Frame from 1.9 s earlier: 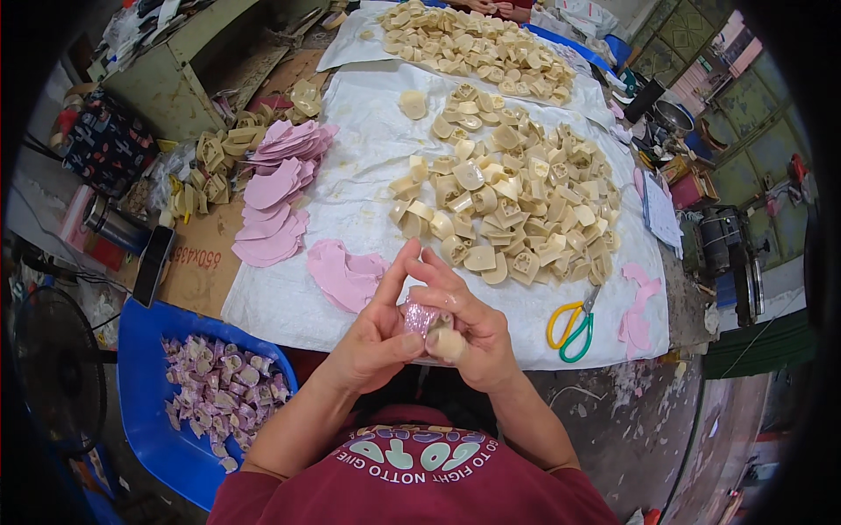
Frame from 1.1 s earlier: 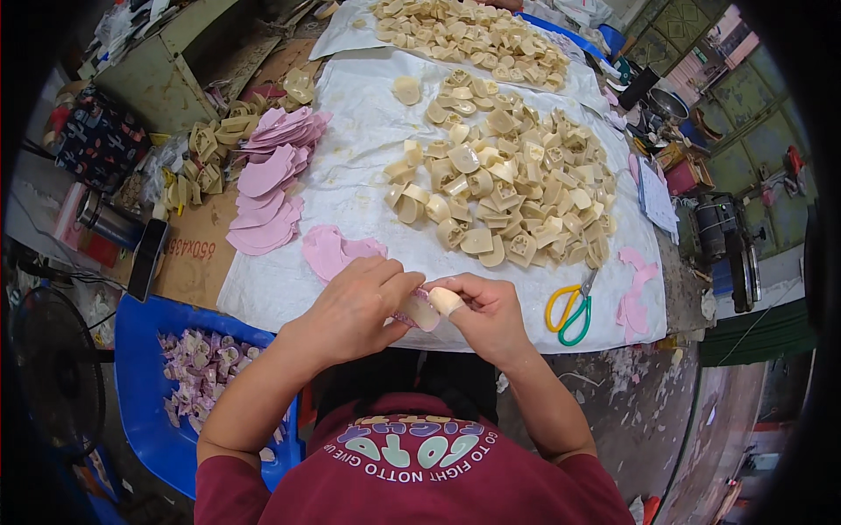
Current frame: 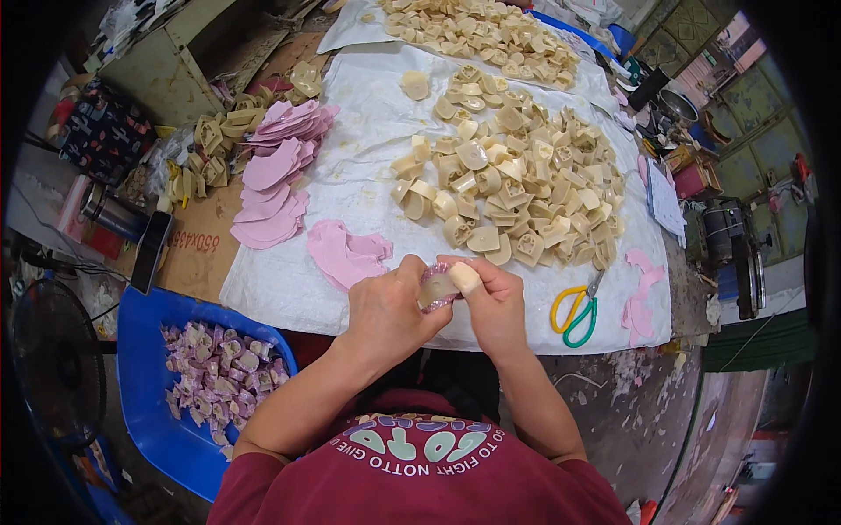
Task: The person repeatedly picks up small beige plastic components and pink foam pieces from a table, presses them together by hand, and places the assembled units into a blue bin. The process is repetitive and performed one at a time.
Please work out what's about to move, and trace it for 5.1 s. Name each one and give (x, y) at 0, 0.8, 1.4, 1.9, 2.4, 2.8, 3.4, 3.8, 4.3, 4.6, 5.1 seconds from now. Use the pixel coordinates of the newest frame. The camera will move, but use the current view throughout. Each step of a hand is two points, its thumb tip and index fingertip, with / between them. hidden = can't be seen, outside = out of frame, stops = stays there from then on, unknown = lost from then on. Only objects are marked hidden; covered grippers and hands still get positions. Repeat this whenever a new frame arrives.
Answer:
beige plastic heel wrapped in shiny pink: (438, 287) (435, 271) (439, 278) (350, 321) hidden hidden hidden hidden hidden hidden hidden
curved pink foam piece: (347, 252) (347, 252) (347, 252) (347, 252) (345, 256) (363, 257) (382, 277) (434, 234) (414, 252) (401, 260) (396, 274)
beige plastic heel: hidden hidden hidden hidden hidden (456, 231) (460, 231) (472, 267) (506, 298) (474, 291) (429, 314)
left hand: (444, 301)/(419, 280) (428, 290)/(429, 258) (436, 297)/(429, 254) (327, 280)/(351, 282) (254, 325)/(231, 298) (346, 312)/(345, 297) (367, 274)/(384, 267) (411, 224)/(429, 217) (396, 241)/(413, 234) (381, 252)/(400, 241) (402, 279)/(433, 258)
right hand: (454, 269)/(440, 258) (459, 278)/(442, 250) (456, 274)/(430, 294) (371, 329)/(364, 338) (369, 280)/(371, 271) (420, 270)/(416, 261) (451, 252)/(461, 226) (469, 287)/(478, 258) (513, 307)/(520, 289) (477, 310)/(480, 282) (451, 325)/(449, 300)

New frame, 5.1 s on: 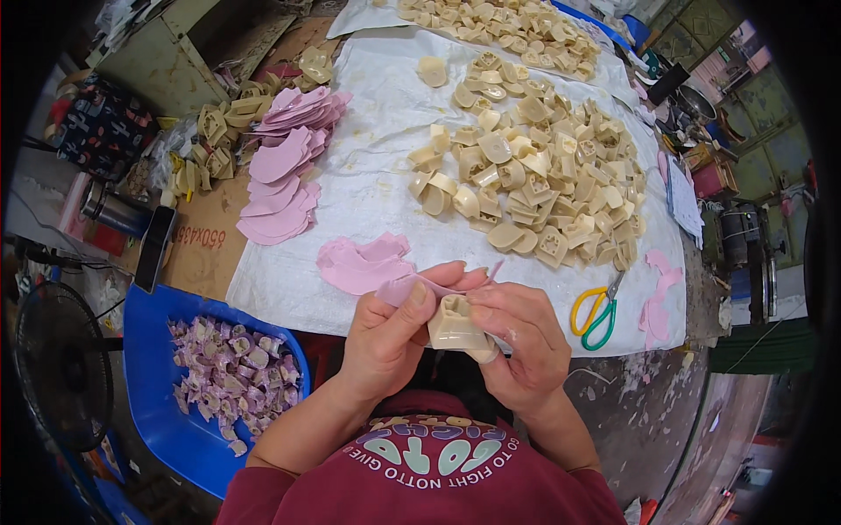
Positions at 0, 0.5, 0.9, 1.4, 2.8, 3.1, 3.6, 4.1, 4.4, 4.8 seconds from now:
curved pink foam piece: (423, 285) (432, 283) (433, 287) (438, 300) (431, 328) (460, 314) (445, 323) (438, 295) (445, 302) (443, 313)
beige plastic heel: (456, 325) (464, 324) (460, 302) (462, 305) (449, 306) (442, 332) (462, 325) (457, 298) (457, 294) (448, 305)
left hand: (427, 286)/(459, 263) (423, 282)/(464, 261) (423, 288)/(443, 276) (437, 307)/(450, 281) (432, 303)/(433, 297) (433, 347)/(430, 338) (446, 339)/(452, 331) (448, 312)/(449, 305) (457, 303)/(453, 291) (451, 297)/(442, 288)
right hand: (476, 333)/(477, 311) (477, 329)/(488, 311) (477, 323)/(480, 297) (479, 319)/(477, 296) (447, 316)/(451, 295) (472, 343)/(502, 250) (493, 334)/(479, 306) (470, 318)/(473, 295) (459, 310)/(462, 295) (464, 302)/(461, 290)

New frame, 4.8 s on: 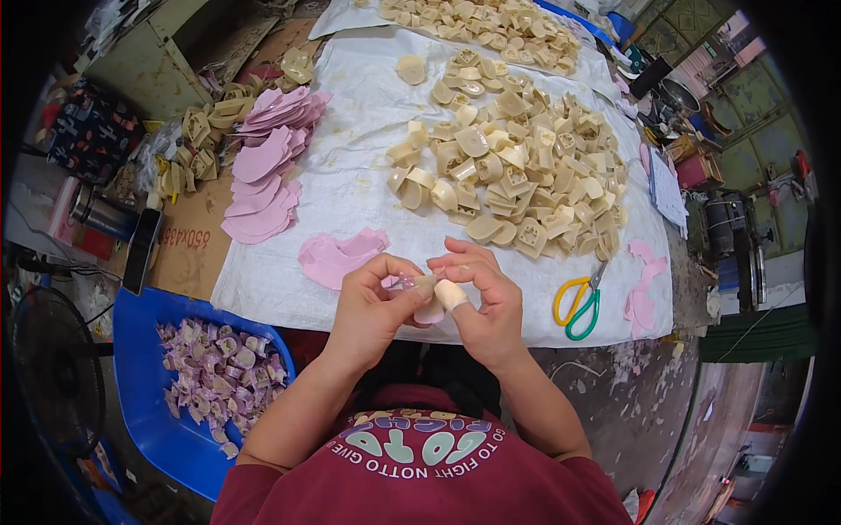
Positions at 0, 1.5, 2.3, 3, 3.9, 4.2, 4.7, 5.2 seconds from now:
curved pink foam piece: (420, 304) (413, 293) (415, 286) (442, 302) (426, 296) (430, 294) (433, 285) (432, 276)
left hand: (429, 289)/(420, 280) (400, 265)/(399, 219) (413, 279)/(403, 227) (424, 311)/(451, 230) (422, 317)/(432, 276) (435, 309)/(430, 271) (448, 295)/(423, 269) (445, 294)/(422, 265)
right hand: (442, 294)/(438, 282) (421, 293)/(401, 260) (415, 314)/(411, 262) (463, 274)/(441, 254) (459, 276)/(448, 278) (459, 271)/(441, 271) (452, 271)/(439, 260) (449, 286)/(434, 257)

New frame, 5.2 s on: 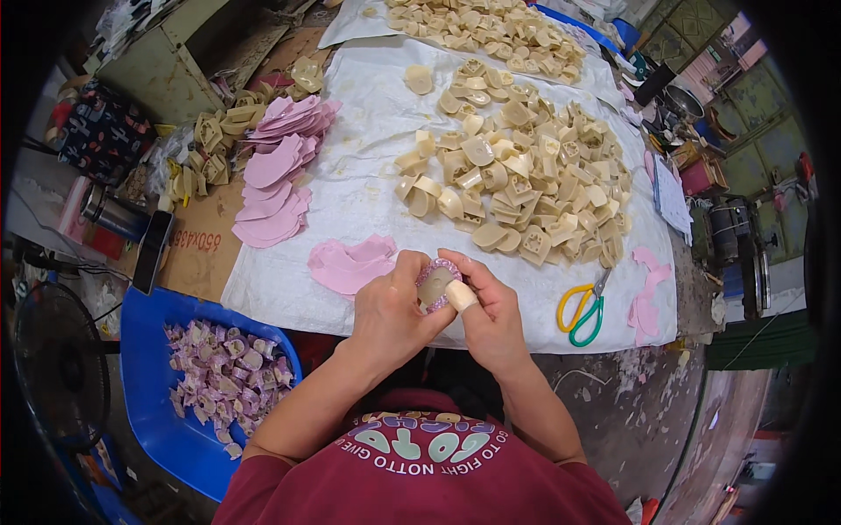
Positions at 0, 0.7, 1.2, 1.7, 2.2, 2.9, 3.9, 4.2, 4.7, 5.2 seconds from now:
curved pink foam piece: (436, 281) (436, 272) (432, 299) (428, 299) (419, 321) (423, 302) hidden hidden hidden hidden
beige plastic heel: (436, 286) (437, 279) (437, 304) (430, 304) (425, 315) (424, 309) hidden hidden hidden hidden
curved pink foam piece: (350, 264) (350, 264) (350, 264) (350, 264) (350, 264) (350, 264) (343, 261) (420, 248) (389, 253) (401, 213)
beige plastic heel: hidden hidden hidden hidden hidden hidden hidden (484, 235) (494, 234) (414, 273)
left hand: (449, 299)/(426, 271) (430, 288)/(435, 259) (411, 295)/(425, 278) (420, 282)/(434, 269) (423, 279)/(446, 273) (422, 323)/(424, 302) (339, 310)/(319, 253) (372, 312)/(351, 245) (359, 238)/(388, 232) (372, 211)/(389, 191)
right hand: (453, 291)/(438, 263) (454, 276)/(426, 292) (449, 299)/(436, 316) (442, 306)/(435, 314) (435, 295)/(415, 317) (424, 335)/(433, 317) (366, 286)/(364, 280) (450, 279)/(450, 264) (491, 251)/(483, 229) (419, 301)/(419, 262)

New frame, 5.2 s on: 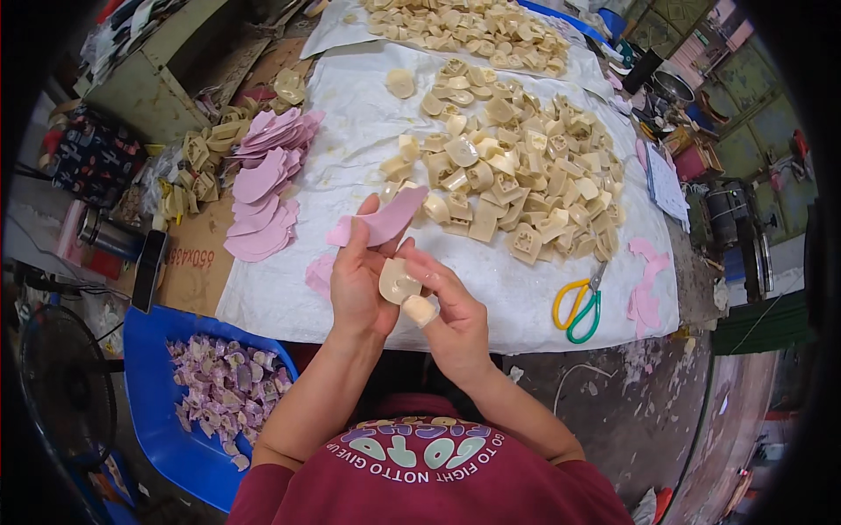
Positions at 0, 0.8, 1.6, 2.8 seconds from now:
curved pink foam piece: (382, 220) (464, 208) (394, 213) (391, 252)
beige plastic heel: (398, 280) (478, 235) (409, 262) (419, 309)
left hand: (355, 220)/(373, 198) (468, 196)/(474, 174) (366, 213)/(393, 196) (368, 240)/(389, 224)
right hand: (407, 307)/(405, 268) (500, 214)/(473, 209) (420, 290)/(410, 256) (428, 326)/(430, 290)

